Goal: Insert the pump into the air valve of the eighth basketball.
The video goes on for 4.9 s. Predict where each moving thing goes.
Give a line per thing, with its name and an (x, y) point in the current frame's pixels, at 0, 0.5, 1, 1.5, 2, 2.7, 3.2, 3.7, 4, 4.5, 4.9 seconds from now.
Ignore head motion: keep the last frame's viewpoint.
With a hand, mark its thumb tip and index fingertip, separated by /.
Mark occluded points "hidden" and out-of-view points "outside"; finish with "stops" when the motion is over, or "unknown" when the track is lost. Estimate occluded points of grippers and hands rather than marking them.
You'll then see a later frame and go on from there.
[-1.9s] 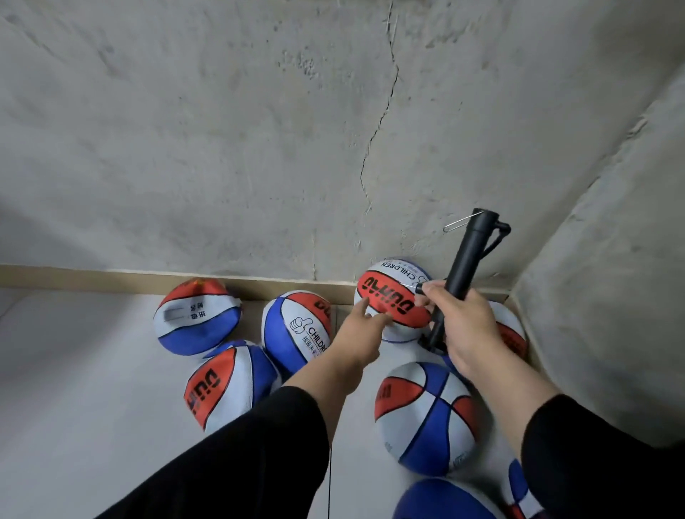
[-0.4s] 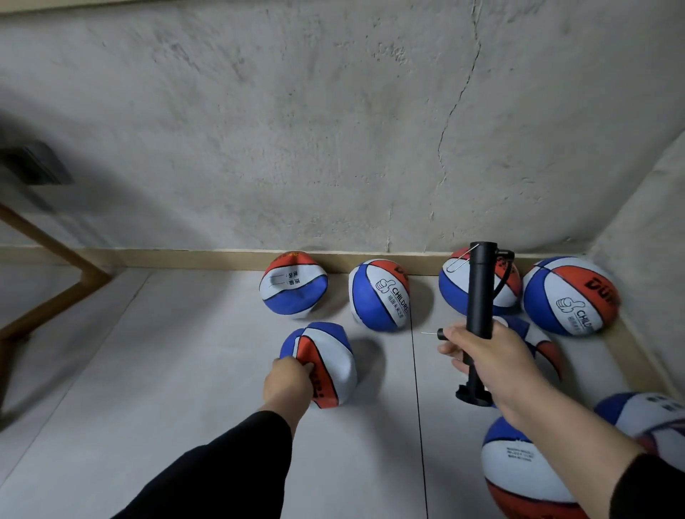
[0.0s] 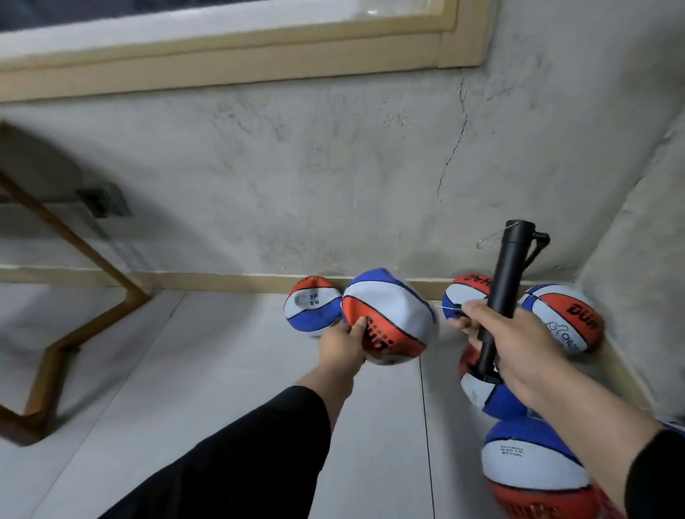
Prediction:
black hand pump: (503, 296) hidden hidden outside hidden hidden outside outside outside hidden outside
red, white and blue basketball: (387, 317) (575, 105) outside outside hidden outside hidden outside outside hidden outside
left hand: (362, 318)/(366, 337) (408, 210)/(436, 217) (669, 215)/(475, 236) (575, 276)/(442, 258) outside/(467, 192) (595, 371)/(513, 212) (658, 407)/(558, 206) (659, 205)/(451, 248) (678, 282)/(409, 198) outside/(449, 193) outside/(492, 207)
right hand: (466, 306)/(463, 308) outside outside outside outside outside outside outside outside outside outside

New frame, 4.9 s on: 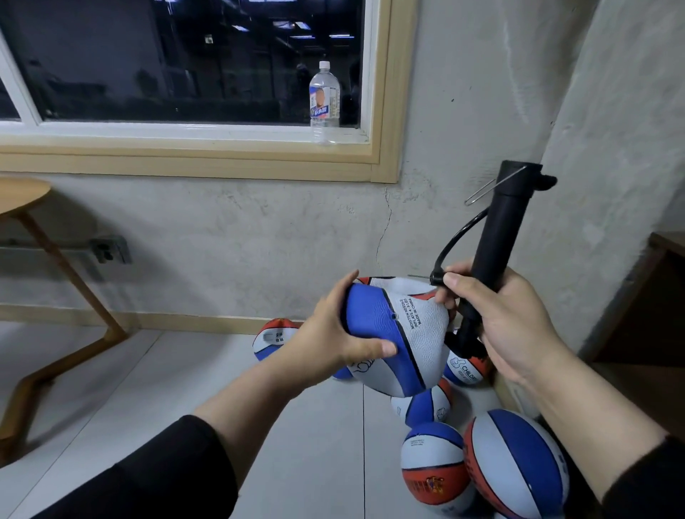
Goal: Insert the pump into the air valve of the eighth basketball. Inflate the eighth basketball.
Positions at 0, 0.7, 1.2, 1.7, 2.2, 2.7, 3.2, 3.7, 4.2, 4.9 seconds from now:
black hand pump: (495, 255) (464, 263) (469, 258) (446, 267) (435, 275) (425, 280) (448, 301) (407, 402) (409, 465) (378, 486)
red, white and blue basketball: (394, 334) (384, 339) (376, 335) (370, 340) (367, 337) (369, 336) (358, 365) (330, 432) (331, 454) (281, 495)
left hand: (397, 357)/(359, 268) (391, 335)/(355, 298) (385, 328)/(353, 291) (387, 336)/(355, 297) (388, 338)/(351, 316) (390, 334)/(361, 320) (378, 341)/(344, 334) (344, 414)/(328, 395) (320, 452)/(326, 437) (368, 448)/(375, 473)
right hand: (448, 277)/(449, 275) (428, 293)/(428, 292) (432, 289)/(430, 287) (421, 296)/(428, 295) (411, 303)/(418, 300) (402, 309)/(406, 303) (416, 307)/(420, 314) (399, 406)/(396, 413) (409, 460)/(400, 469) (395, 490)/(388, 511)

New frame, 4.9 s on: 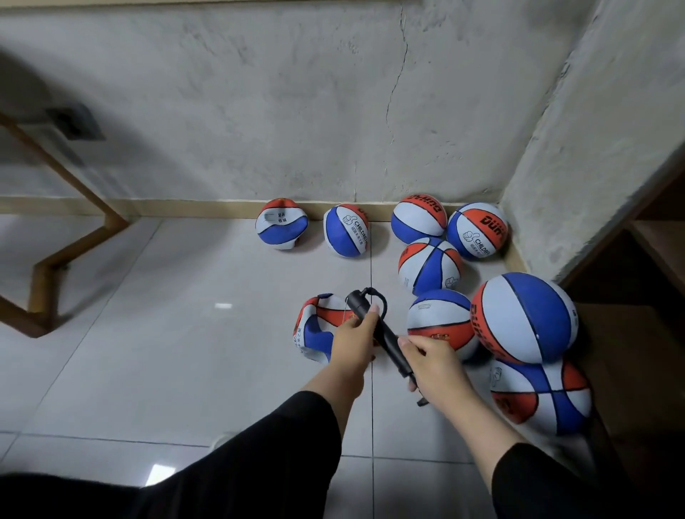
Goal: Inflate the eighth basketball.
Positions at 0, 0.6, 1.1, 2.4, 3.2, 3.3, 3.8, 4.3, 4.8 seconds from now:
black hand pump: (385, 337) (344, 333) (341, 317) (356, 310) (348, 308) (350, 313) (345, 302) (353, 309) (351, 307)
left hand: (375, 306)/(382, 327) (339, 293)/(344, 313) (330, 292)/(334, 299) (347, 289)/(352, 295) (342, 287)/(342, 292) (344, 290)/(344, 294) (333, 278)/(340, 285) (347, 291)/(350, 294) (344, 287)/(347, 292)
right hand: (402, 339)/(395, 357) (397, 343)/(377, 368) (415, 321)/(393, 353) (416, 308)/(398, 343) (427, 319)/(408, 355) (423, 320)/(403, 360) (430, 313)/(411, 352) (405, 301)/(391, 337) (418, 309)/(401, 348)

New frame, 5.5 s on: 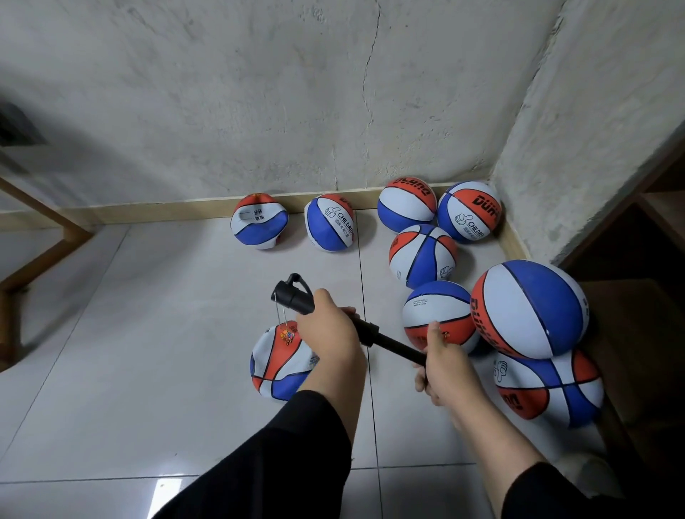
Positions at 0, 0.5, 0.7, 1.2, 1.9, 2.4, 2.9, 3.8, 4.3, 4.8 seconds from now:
black hand pump: (336, 319) (344, 316) (329, 315) (343, 317) (352, 322) (336, 319) (331, 309) (335, 312) (350, 322) (345, 323)
left hand: (325, 297)/(330, 301) (331, 292)/(338, 298) (316, 293)/(323, 298) (336, 296)/(342, 301) (347, 300)/(352, 305) (329, 299)/(334, 304) (321, 287)/(328, 293) (322, 292)/(331, 297) (347, 304)/(352, 307) (336, 303)/(339, 305)
right hand: (434, 322)/(418, 364) (414, 309)/(401, 350) (433, 323)/(421, 361) (399, 304)/(393, 350) (413, 296)/(393, 337) (418, 305)/(401, 343) (434, 302)/(414, 340) (448, 308)/(426, 345) (410, 302)/(395, 344) (429, 311)/(412, 351)

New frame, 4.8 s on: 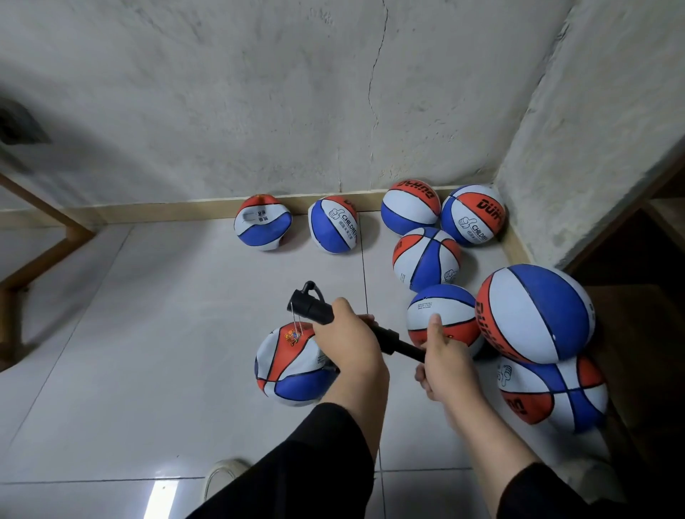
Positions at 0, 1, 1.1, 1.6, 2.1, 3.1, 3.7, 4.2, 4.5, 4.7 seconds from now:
black hand pump: (351, 326) (354, 323) (356, 328) (342, 319) (365, 339) (353, 328) (363, 333) (343, 331) (359, 337) (348, 326)
left hand: (343, 306)/(346, 307) (351, 304)/(355, 307) (355, 309)/(359, 312) (333, 298)/(337, 303) (364, 322)/(369, 326) (347, 307)/(354, 313) (361, 316)/(366, 320) (334, 311)/(339, 314) (357, 318)/(364, 322) (339, 304)/(345, 309)
right hand: (436, 315)/(417, 354) (421, 310)/(406, 344) (414, 314)/(402, 346) (454, 321)/(433, 359) (429, 325)/(410, 369) (439, 328)/(418, 367) (427, 317)/(411, 357) (442, 328)/(426, 368) (421, 319)/(408, 365) (447, 327)/(426, 365)

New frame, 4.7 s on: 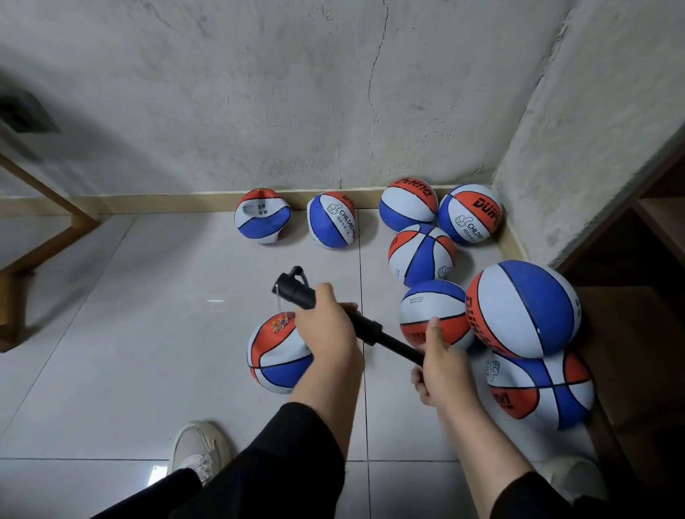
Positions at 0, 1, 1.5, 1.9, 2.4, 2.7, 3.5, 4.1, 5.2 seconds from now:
black hand pump: (336, 314) (330, 316) (346, 318) (350, 321) (329, 311) (345, 321) (344, 321) (336, 322) (343, 319)
left hand: (328, 291)/(334, 297) (322, 296)/(328, 301) (342, 294)/(349, 303) (349, 303)/(356, 308) (321, 289)/(328, 296) (346, 304)/(355, 308) (345, 304)/(356, 313) (329, 302)/(339, 306) (334, 298)/(342, 305)
right hand: (433, 317)/(411, 355) (429, 323)/(411, 364) (422, 314)/(403, 354) (416, 312)/(399, 356) (434, 321)/(413, 359) (407, 310)/(391, 353) (406, 314)/(390, 357) (415, 309)/(398, 354) (415, 307)/(393, 342)

